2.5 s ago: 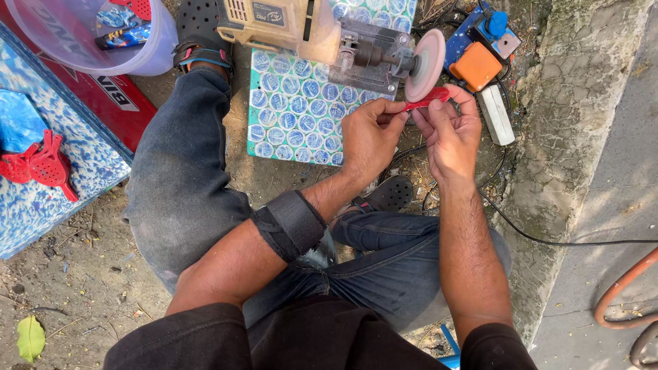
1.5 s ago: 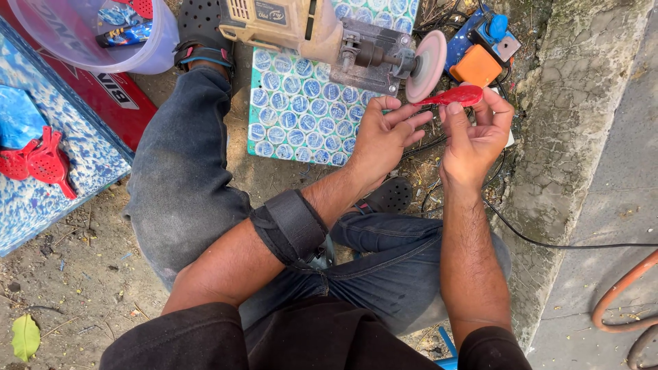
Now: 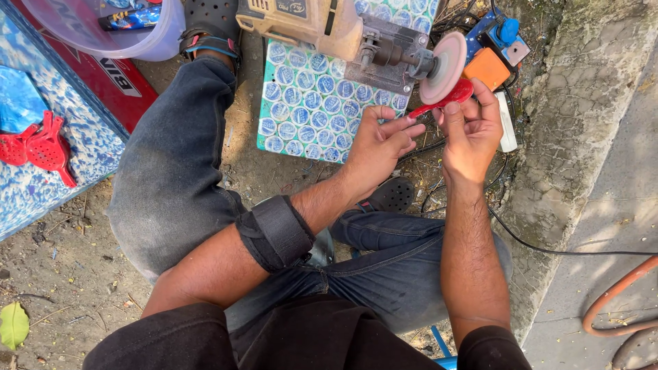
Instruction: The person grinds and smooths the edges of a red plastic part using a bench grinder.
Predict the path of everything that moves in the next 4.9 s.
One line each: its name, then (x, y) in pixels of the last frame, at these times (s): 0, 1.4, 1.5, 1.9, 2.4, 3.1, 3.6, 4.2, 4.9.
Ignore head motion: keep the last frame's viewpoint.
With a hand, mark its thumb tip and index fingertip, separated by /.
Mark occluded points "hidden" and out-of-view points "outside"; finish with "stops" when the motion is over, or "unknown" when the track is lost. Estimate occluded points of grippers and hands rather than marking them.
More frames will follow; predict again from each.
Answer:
red perforated plastic part: (448, 97) (431, 110) (432, 110) (441, 102) (438, 104) (432, 108) (428, 109) stops
left hand: (407, 132)/(395, 115) (418, 136)/(418, 126) (418, 133)/(419, 123) (415, 121)/(417, 113) (410, 120)/(410, 116) (411, 124)/(409, 123) (420, 136)/(415, 132) (421, 133)/(413, 130) (423, 124)/(417, 125)
right hand: (450, 105)/(472, 82) (447, 107)/(443, 90) (449, 106)/(444, 90) (453, 104)/(456, 88) (449, 106)/(454, 86) (446, 106)/(444, 91) (446, 104)/(437, 89) (442, 104)/(428, 98) (447, 99)/(434, 96)

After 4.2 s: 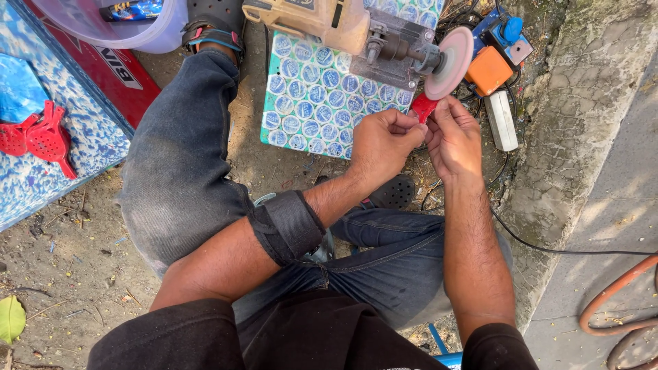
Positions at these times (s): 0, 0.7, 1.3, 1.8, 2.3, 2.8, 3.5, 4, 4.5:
red perforated plastic part: (424, 107) (426, 103) (451, 90) (446, 94) (428, 107) (425, 111) (427, 111) (431, 103) (446, 95)
left hand: (424, 130)/(416, 126) (426, 120)/(420, 122) (431, 101)/(424, 103) (424, 103)/(408, 98) (422, 129)/(409, 121) (426, 143)/(415, 132) (424, 144)/(415, 138) (419, 126)/(413, 119) (420, 107)/(415, 104)
right hand: (444, 100)/(430, 95) (449, 96)/(436, 93) (465, 90)/(457, 87) (461, 88)/(456, 85) (446, 100)/(437, 90) (443, 108)/(429, 97) (446, 108)/(433, 94) (450, 101)/(446, 84) (461, 98)/(460, 84)

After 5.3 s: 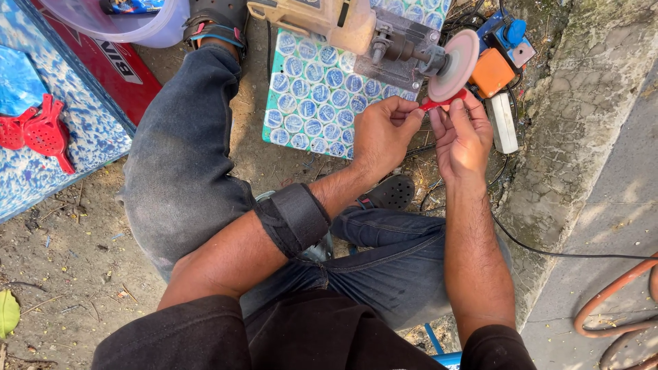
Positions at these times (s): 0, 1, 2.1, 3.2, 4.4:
left hand: (420, 112)/(416, 111) (416, 128)/(411, 125) (421, 132)/(414, 132) (426, 140)/(419, 130) (422, 115)/(418, 110)

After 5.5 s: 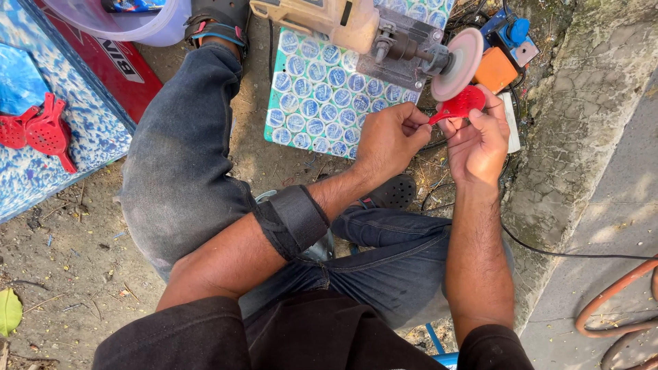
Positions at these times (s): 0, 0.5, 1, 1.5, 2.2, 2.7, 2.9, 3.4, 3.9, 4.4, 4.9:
red perforated plastic part: (460, 104) (450, 105) (433, 111) (432, 110) (454, 133) (446, 123) (447, 113) (444, 105) (440, 104) (438, 107) (445, 103)
left hand: (428, 127)/(423, 124) (427, 137)/(426, 124) (431, 140)/(423, 131) (439, 135)/(426, 125) (452, 160)/(435, 113) (449, 143)/(425, 125) (448, 134)/(424, 116) (443, 120)/(421, 110) (438, 118)/(418, 112) (435, 122)/(416, 111) (441, 118)/(420, 104)
right hand: (477, 112)/(477, 86) (468, 109)/(465, 84) (457, 104)/(439, 104) (457, 99)/(430, 96) (472, 111)/(432, 123) (469, 138)/(458, 106) (459, 131)/(457, 102) (461, 105)/(452, 103) (458, 103)/(450, 105) (458, 105)/(450, 106) (464, 104)/(457, 107)

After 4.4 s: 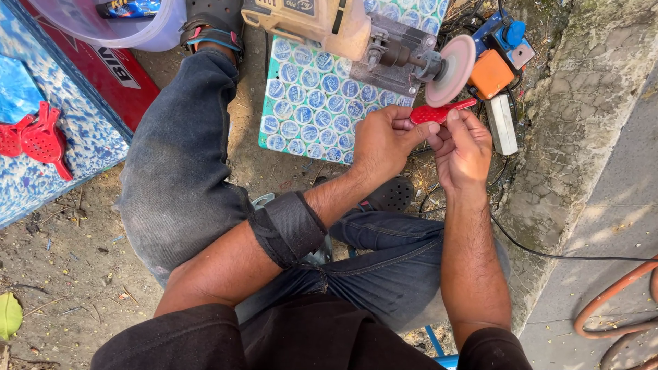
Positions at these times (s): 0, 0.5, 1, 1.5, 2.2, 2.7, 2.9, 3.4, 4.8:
red perforated plastic part: (437, 114) (443, 109) (448, 110) (443, 109) (453, 125) (442, 113) (429, 114) (428, 123) (476, 119)
left hand: (434, 129)/(415, 118) (439, 125)/(419, 110) (441, 123)/(421, 108) (435, 121)/(415, 106) (438, 135)/(430, 121) (427, 123)/(424, 119) (417, 122)/(414, 119) (424, 137)/(412, 132) (438, 131)/(439, 113)
right hand: (456, 112)/(449, 112) (463, 110)/(456, 113) (466, 112)/(460, 115) (460, 111)/(455, 114) (470, 124)/(468, 111) (452, 108)/(458, 91) (439, 108)/(444, 90) (440, 118)/(438, 103) (471, 115)/(476, 115)

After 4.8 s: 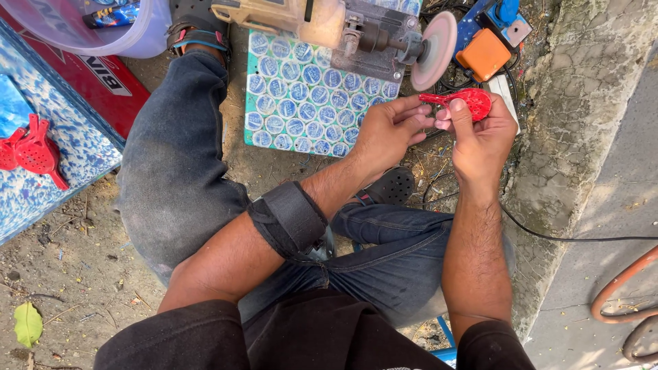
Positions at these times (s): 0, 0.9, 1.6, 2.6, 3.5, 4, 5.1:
red perforated plastic part: (464, 103) (464, 95) (456, 92) (456, 97) (462, 97) (443, 94) (455, 93)
left hand: (426, 119)/(427, 100) (426, 118)/(430, 97) (422, 118)/(422, 97) (423, 119)/(427, 94) (425, 121)/(426, 95) (407, 121)/(406, 95) (422, 119)/(425, 91)
right hand: (457, 99)/(462, 99) (456, 91)/(462, 90) (449, 90)/(453, 85) (446, 92)/(450, 89) (455, 92)/(456, 91) (438, 88)/(438, 84) (457, 87)/(451, 88)

